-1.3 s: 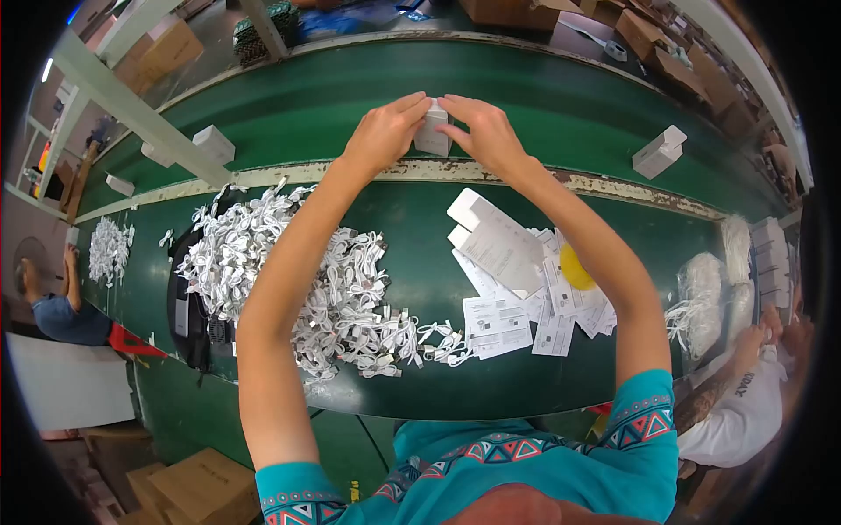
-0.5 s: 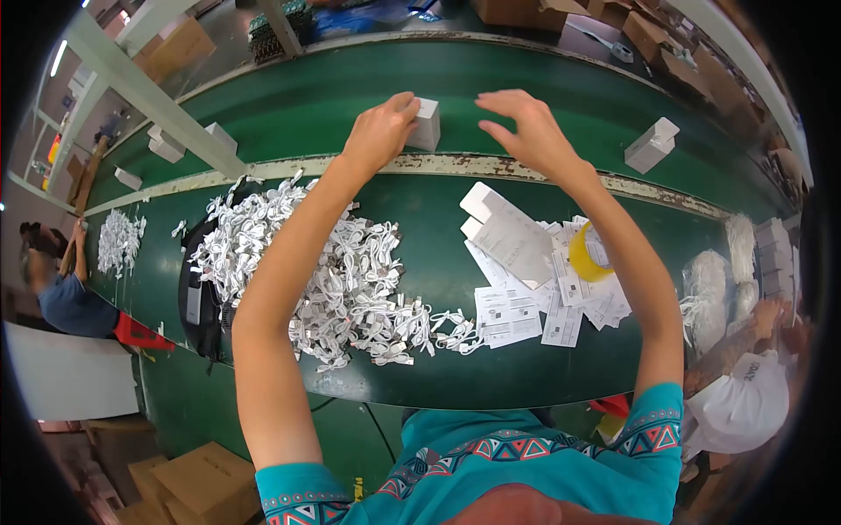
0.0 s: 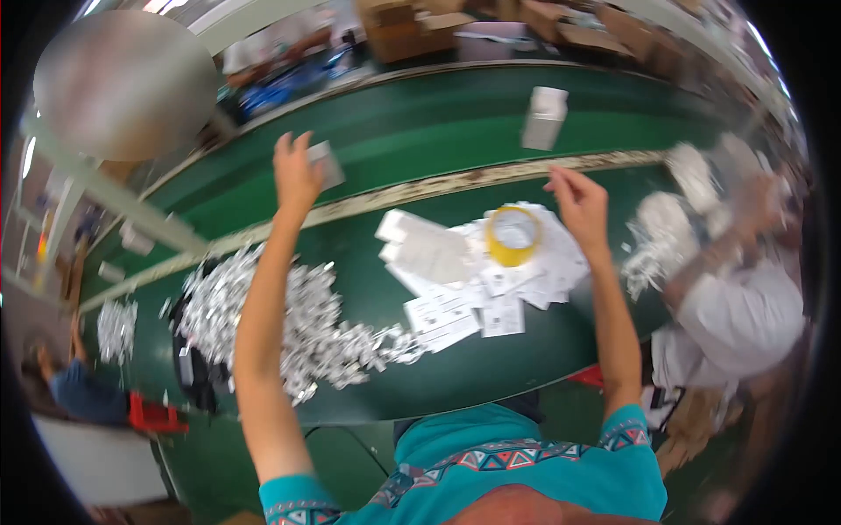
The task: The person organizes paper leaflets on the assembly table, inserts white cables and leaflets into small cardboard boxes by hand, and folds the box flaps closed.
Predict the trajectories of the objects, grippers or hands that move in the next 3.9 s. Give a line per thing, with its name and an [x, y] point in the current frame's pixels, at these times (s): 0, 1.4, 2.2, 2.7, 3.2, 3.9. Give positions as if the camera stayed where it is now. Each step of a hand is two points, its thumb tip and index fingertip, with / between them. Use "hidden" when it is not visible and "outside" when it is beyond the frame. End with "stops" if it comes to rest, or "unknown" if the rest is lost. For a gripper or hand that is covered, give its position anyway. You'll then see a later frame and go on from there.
small white cardboard box: [544, 119] [544, 119] [544, 119] [544, 119] [489, 128] [336, 132]
coiled white cable: hidden [326, 281] [355, 238] [479, 109] [460, 116] hidden
left hand: [316, 162]/[308, 133] [336, 293]/[331, 293] [355, 240]/[355, 232] [482, 108]/[481, 102] [463, 120]/[460, 114] [339, 143]/[334, 129]
right hand: [555, 178]/[550, 171] [564, 199]/[562, 195] [564, 205]/[562, 203] [562, 203]/[562, 202] stops

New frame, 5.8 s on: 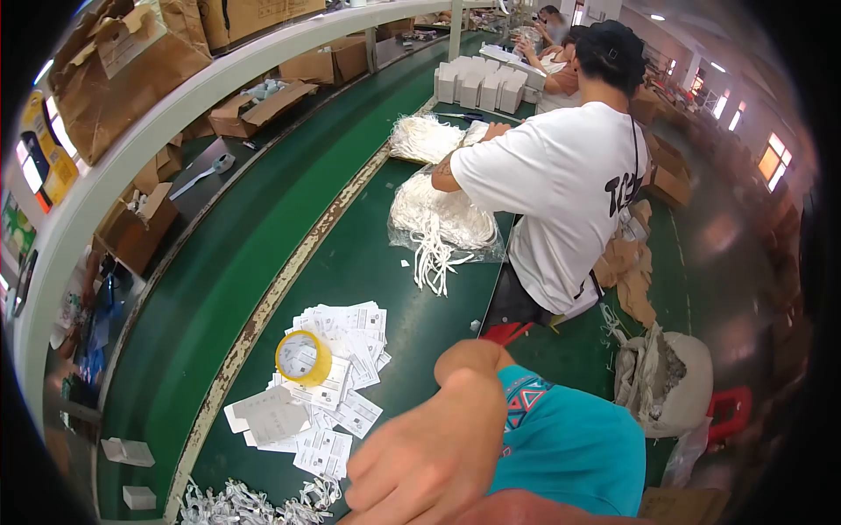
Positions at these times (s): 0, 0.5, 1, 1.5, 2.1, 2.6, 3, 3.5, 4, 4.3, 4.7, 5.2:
right hand: outside [448, 416]/[430, 431] [433, 396]/[430, 415] [448, 368]/[460, 389] [509, 437]/[460, 436] [428, 452]/[425, 450] [406, 493]/[350, 489] [433, 471]/[397, 463] [407, 446]/[377, 469] outside/[344, 524] [349, 398]/[333, 391] [350, 398]/[326, 394]

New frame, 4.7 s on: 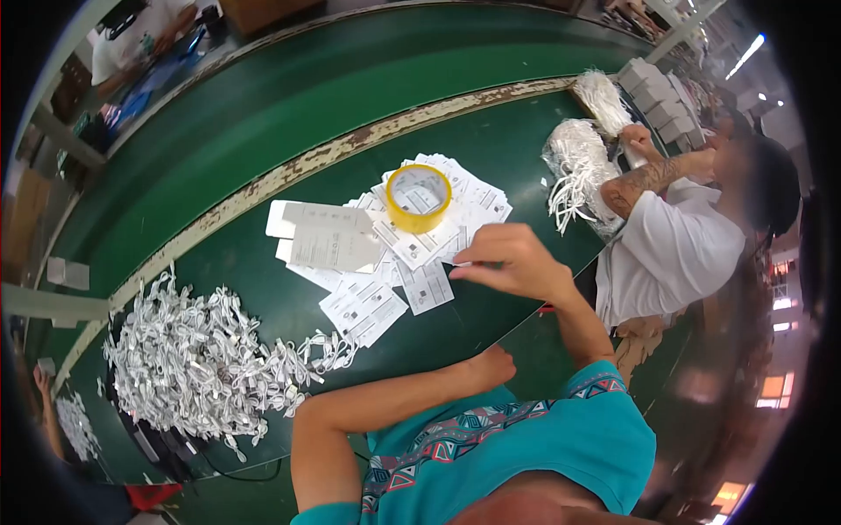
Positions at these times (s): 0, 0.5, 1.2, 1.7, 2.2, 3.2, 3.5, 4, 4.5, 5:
printed paper leaflet: [453, 247] [423, 252] [488, 114] [466, 130] [461, 131] [465, 130] [466, 131] [463, 134] stops
left hand: [488, 376]/[490, 373] [488, 376]/[490, 374] [516, 378]/[514, 374] [558, 442]/[626, 410] [588, 421]/[620, 400] [480, 373]/[485, 368] [484, 372]/[489, 366] stops
right hand: [465, 269]/[457, 253] [438, 268]/[420, 250] [502, 123]/[491, 125] [481, 130]/[481, 135] [477, 130]/[477, 138] [471, 133]/[473, 128] [473, 131]/[475, 128] [469, 135]/[470, 133] stops

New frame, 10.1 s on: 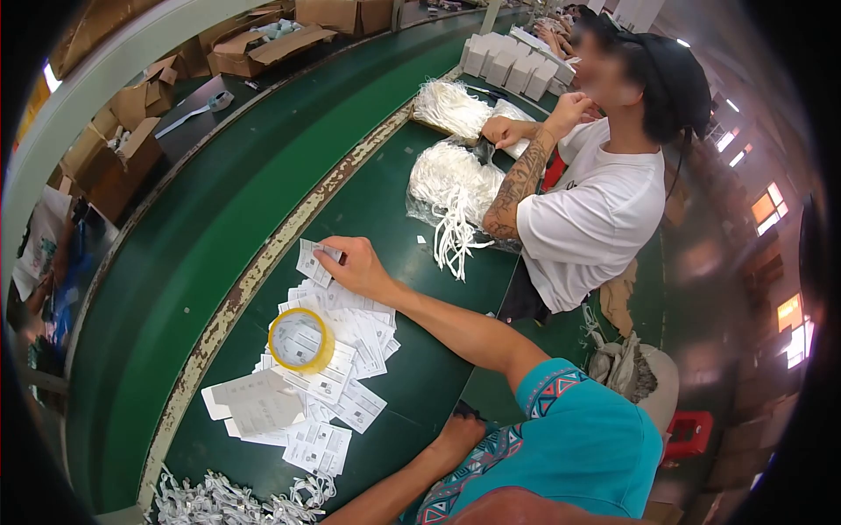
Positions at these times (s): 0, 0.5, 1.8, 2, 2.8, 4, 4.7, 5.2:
left hand: [469, 434]/[470, 430] [472, 433]/[470, 429] [471, 433]/[469, 430] [471, 432]/[470, 429] [472, 433]/[470, 429] [469, 435]/[469, 429] [480, 433]/[494, 418] outside/[302, 514]

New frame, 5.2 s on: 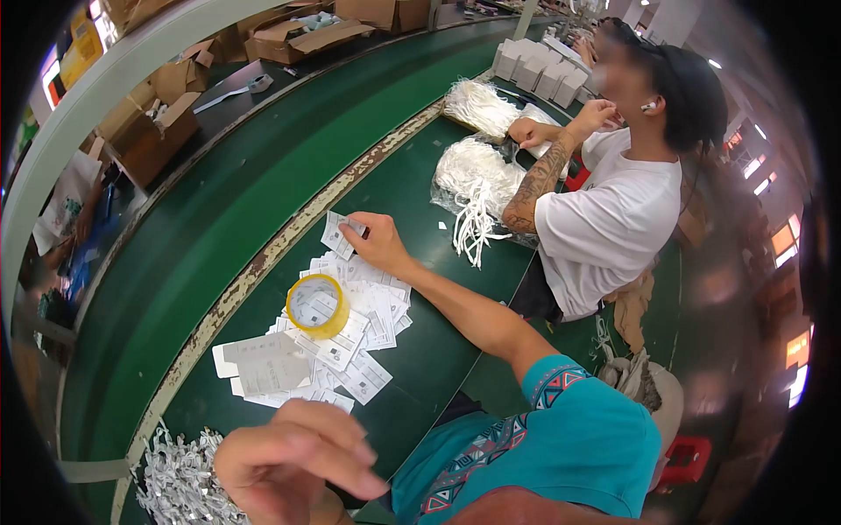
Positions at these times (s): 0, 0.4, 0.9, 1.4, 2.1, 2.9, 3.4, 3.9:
printed paper leaflet: [342, 235] [341, 232] [345, 223] [342, 232] [362, 206] [354, 218] stops
pile of coiled white cables: [184, 479] [184, 479] [184, 479] [184, 479] [184, 479] [222, 502] [217, 510] [226, 491]
left hand: [270, 524]/[290, 414] outside/[180, 391] [280, 423]/[312, 359] [492, 405]/[477, 405] [445, 425]/[429, 419] [194, 452]/[177, 438] [262, 457]/[245, 433] [214, 464]/[181, 459]
right hand: [343, 227]/[347, 227] [342, 227]/[344, 230] [346, 218]/[347, 218] [341, 225]/[342, 230] [358, 204]/[359, 205] [351, 212]/[351, 216] stops

